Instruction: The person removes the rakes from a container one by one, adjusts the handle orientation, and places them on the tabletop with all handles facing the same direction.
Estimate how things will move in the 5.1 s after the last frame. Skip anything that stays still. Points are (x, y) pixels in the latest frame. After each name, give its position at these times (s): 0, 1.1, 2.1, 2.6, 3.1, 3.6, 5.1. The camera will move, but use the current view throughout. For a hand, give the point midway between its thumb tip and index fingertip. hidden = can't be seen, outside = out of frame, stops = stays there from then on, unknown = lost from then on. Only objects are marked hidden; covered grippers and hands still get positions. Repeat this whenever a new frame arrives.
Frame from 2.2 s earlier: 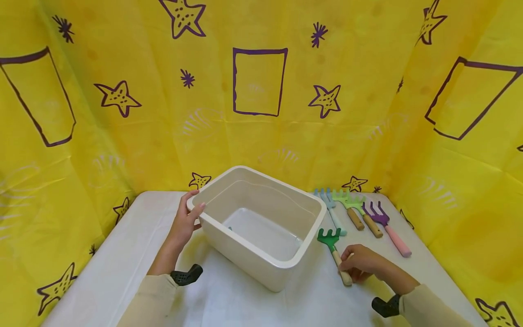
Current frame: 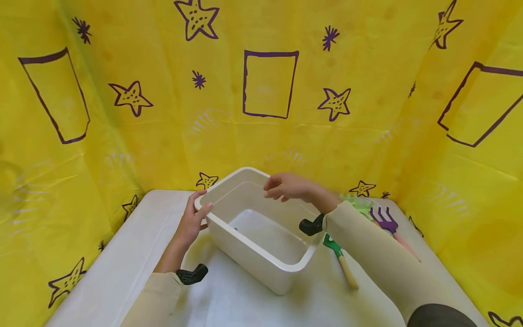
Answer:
light blue fork rake with mint handle: (237, 228) (237, 228) (237, 228) (248, 227) (254, 231) (254, 224) (279, 184)
right hand: (261, 194) (232, 230) (242, 257) (245, 248) (247, 235) (251, 228) (277, 191)

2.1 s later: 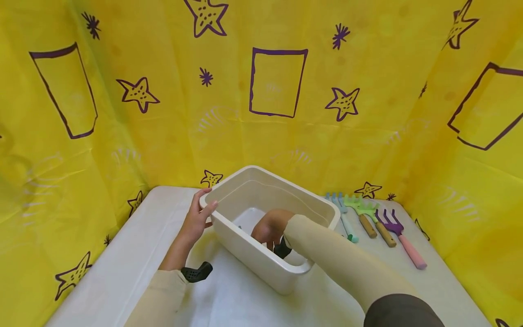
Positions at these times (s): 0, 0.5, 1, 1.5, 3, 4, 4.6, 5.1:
light blue fork rake with mint handle: (240, 227) (253, 226) (259, 230) (259, 223) (285, 183) (346, 201) (376, 233) (391, 256)
right hand: (247, 256) (249, 247) (252, 235) (256, 227) (283, 190) (344, 207) (372, 236) (388, 261)

